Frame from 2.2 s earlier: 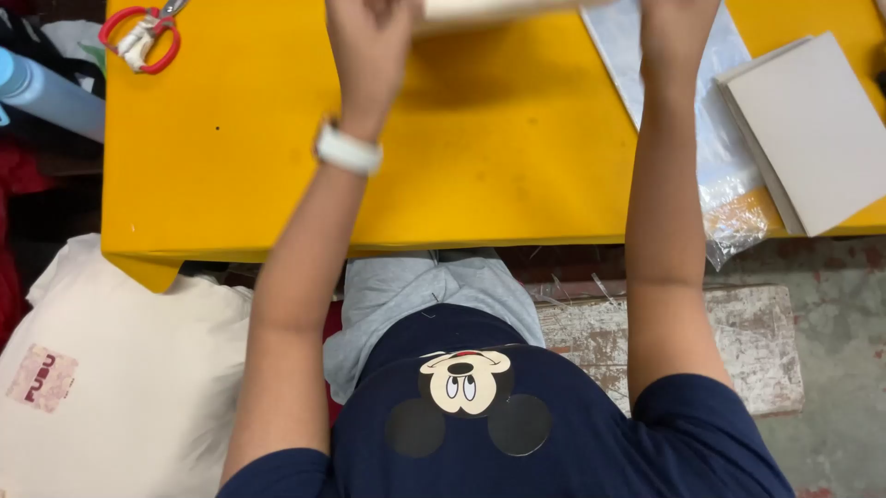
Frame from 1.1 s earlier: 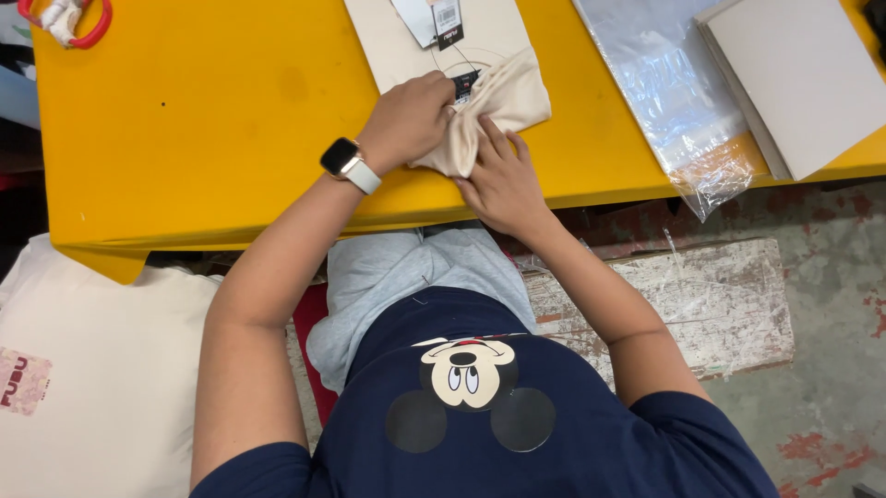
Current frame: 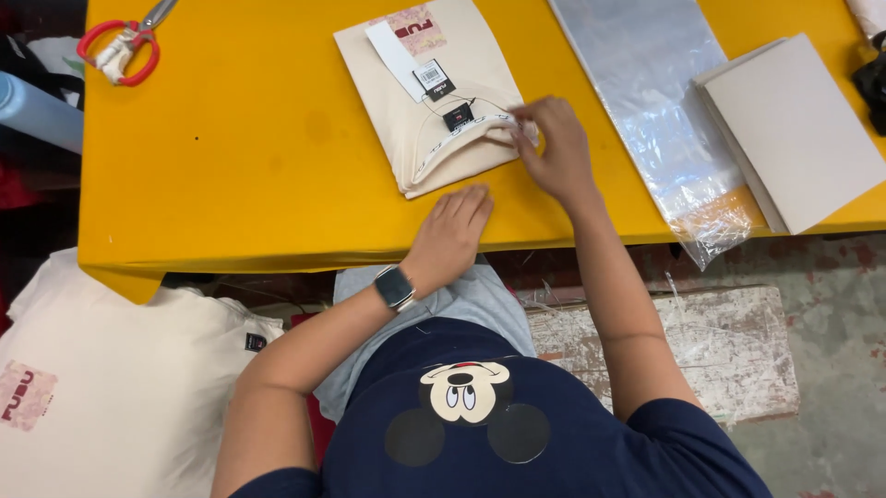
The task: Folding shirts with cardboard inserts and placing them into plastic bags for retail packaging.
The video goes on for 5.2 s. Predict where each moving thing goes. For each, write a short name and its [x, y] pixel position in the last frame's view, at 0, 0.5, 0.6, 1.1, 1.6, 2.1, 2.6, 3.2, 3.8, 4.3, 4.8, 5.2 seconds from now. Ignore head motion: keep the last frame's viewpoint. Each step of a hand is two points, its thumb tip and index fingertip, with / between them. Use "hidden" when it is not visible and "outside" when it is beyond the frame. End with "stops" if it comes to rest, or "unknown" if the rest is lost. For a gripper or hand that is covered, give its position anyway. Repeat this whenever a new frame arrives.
folded cream T-shirt with tags: [433, 94] [435, 89] [437, 89] [435, 92] [449, 94] [449, 96] [445, 96] [443, 83] [504, 136] [504, 136] [513, 133] [673, 121]
white paper sheet: hidden hidden hidden hidden hidden hidden hidden hidden outside outside outside [377, 87]
left hand: [476, 216]/[491, 192] [509, 143]/[497, 144] [509, 156]/[495, 158] [520, 141]/[508, 141] [424, 189]/[402, 174] [406, 199]/[414, 198] [408, 204]/[410, 192] [447, 181]/[454, 156] outside outside [378, 22]/[378, 25] [421, 173]/[425, 153]
right hand: [508, 144]/[508, 124] [510, 134]/[509, 125] [516, 150]/[524, 124] [541, 153]/[538, 151] [492, 197]/[479, 188] [417, 165]/[422, 154] [527, 162]/[523, 154] [544, 166]/[554, 147] [597, 53]/[617, 19] [618, 171]/[594, 162] [566, 169]/[588, 139] [711, 182]/[729, 145]

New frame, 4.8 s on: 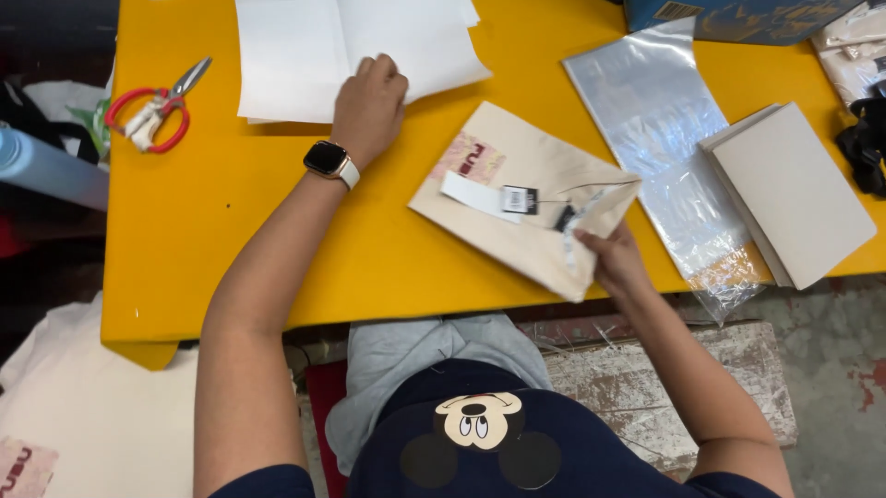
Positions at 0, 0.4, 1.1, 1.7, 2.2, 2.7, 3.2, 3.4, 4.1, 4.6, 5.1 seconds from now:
folded cream T-shirt with tags: [523, 198] [675, 193] [492, 192] [497, 191] [625, 106] [612, 193] [520, 212] [516, 212] [509, 217] [500, 229] [522, 234]
white paper sheet: [354, 53] [403, 171] [388, 188] [380, 181] [383, 116] [417, 175] [393, 203] [389, 204] [384, 207] [419, 233] [467, 215]
left hand: [396, 98]/[396, 101] [439, 241]/[442, 222] [375, 210]/[364, 168] [332, 225]/[297, 215] [313, 77]/[305, 67] [340, 177]/[321, 173] [339, 229]/[327, 228] [340, 230]/[328, 230] [343, 232]/[330, 231] [400, 243]/[396, 239] [446, 271]/[460, 261]
right hand: [576, 235]/[594, 205] [712, 250]/[725, 215] [551, 211]/[554, 175] [551, 208]/[566, 177] [651, 170]/[679, 135] [660, 240]/[669, 198] [575, 227]/[583, 192] [570, 226]/[579, 191] [567, 228]/[576, 199] [517, 256]/[509, 218] [534, 252]/[535, 254]

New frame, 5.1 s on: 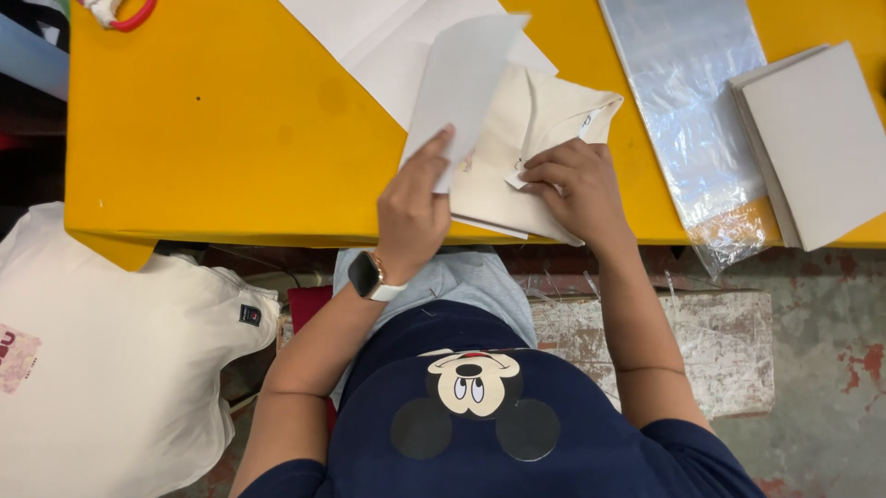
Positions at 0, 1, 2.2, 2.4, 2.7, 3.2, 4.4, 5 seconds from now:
folded cream T-shirt with tags: [523, 155] [523, 155] [499, 137] [499, 136] [493, 141] [489, 153] [498, 157] [498, 157]
white paper sheet: [457, 100] [468, 121] [485, 80] [483, 79] [484, 83] [481, 99] [490, 102] [490, 102]
clear plastic bag: [685, 113] [685, 113] [685, 113] [685, 113] [685, 113] [685, 113] [686, 89] outside
left hand: [434, 178]/[450, 167] [469, 197]/[484, 192] [405, 149]/[438, 138] [398, 152]/[441, 133] [454, 108]/[462, 79] [496, 99]/[486, 51] [462, 105]/[439, 67] outside
right hand: [534, 175]/[534, 177] [525, 137]/[536, 124] [537, 200]/[530, 183] [538, 135]/[533, 92] [524, 155]/[525, 116] [511, 75]/[500, 50] outside outside

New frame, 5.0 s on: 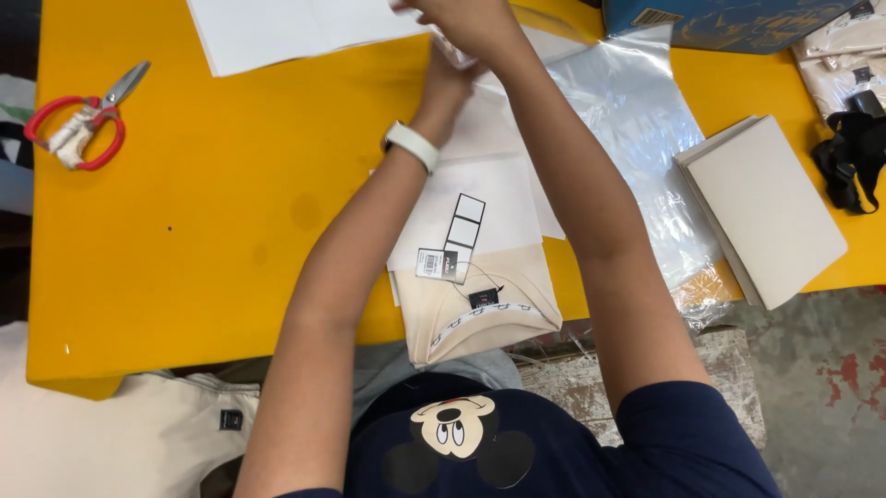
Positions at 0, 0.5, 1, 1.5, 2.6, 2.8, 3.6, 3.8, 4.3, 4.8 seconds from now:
white paper sheet: [491, 118] [491, 118] [491, 118] [491, 118] [491, 118] [491, 118] [491, 118] [491, 118] [427, 99] [284, 13]
clear plastic bag: [533, 48] [383, 92] [388, 85] [403, 90] [474, 134] [470, 132] [440, 109] [431, 102] [235, 83] [42, 66]
right hand: [489, 3]/[487, 7] [450, 119]/[436, 111] [435, 127]/[428, 94] [457, 84]/[448, 72] [530, 210]/[520, 195] [529, 208]/[520, 198] unknown

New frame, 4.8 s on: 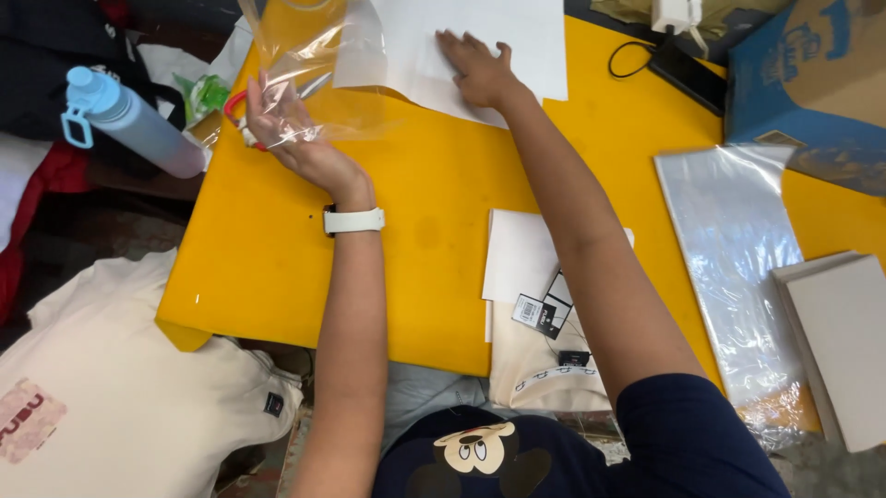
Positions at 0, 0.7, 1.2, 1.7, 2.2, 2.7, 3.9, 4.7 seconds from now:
folded cream T-shirt with tags: [543, 315] [543, 315] [543, 315] [543, 315] [543, 315] [538, 303] [536, 285] [538, 248]
white paper sheet: [526, 255] [526, 255] [526, 255] [526, 255] [526, 255] [521, 249] [526, 236] [515, 186]
white paper sheet: [443, 55] [454, 91] stops
clear plastic bag: [318, 69] [490, 108] [568, 126] [567, 168] [563, 183] [532, 195] [529, 242] [561, 275]
left hand: [262, 123]/[253, 85] [475, 68]/[474, 40] [502, 123]/[511, 119] [503, 176]/[514, 169] [467, 187]/[478, 186] [448, 255]/[449, 260] [536, 361]/[533, 357] [609, 460]/[612, 444]

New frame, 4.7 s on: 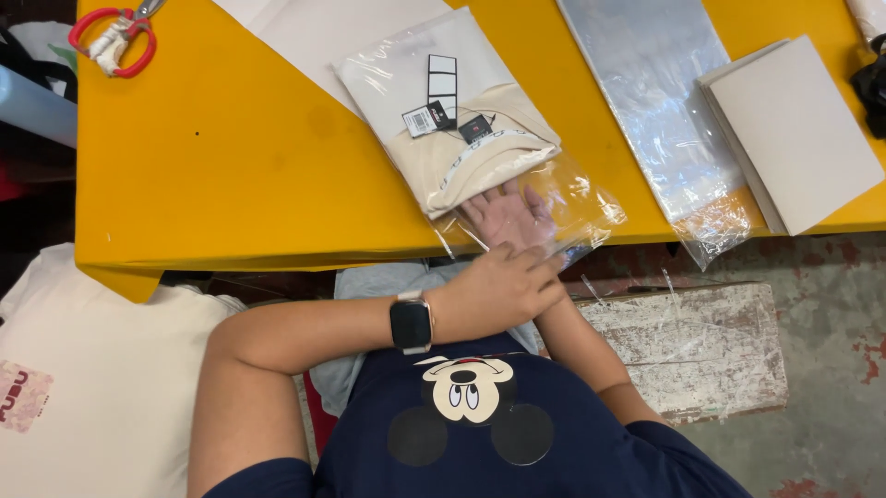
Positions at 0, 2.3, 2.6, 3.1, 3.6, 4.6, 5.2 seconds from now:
folded cream T-shirt with tags: [450, 118] hidden [464, 83] [474, 72] [468, 95] stops
white paper sheet: [422, 66] hidden [460, 63] [469, 53] hidden hidden [468, 59]
clear plastic bag: [478, 138] hidden [466, 128] [480, 117] [471, 132] stops
thin clear adhesive backing strip: hidden hidden hidden hidden [476, 220] [521, 235] hidden
right hand: [534, 190]/[515, 174] [585, 56]/[591, 67] [573, 151]/[553, 140] [533, 124]/[536, 117] [418, 221]/[415, 214] [550, 262]/[544, 266] [546, 273]/[547, 265]

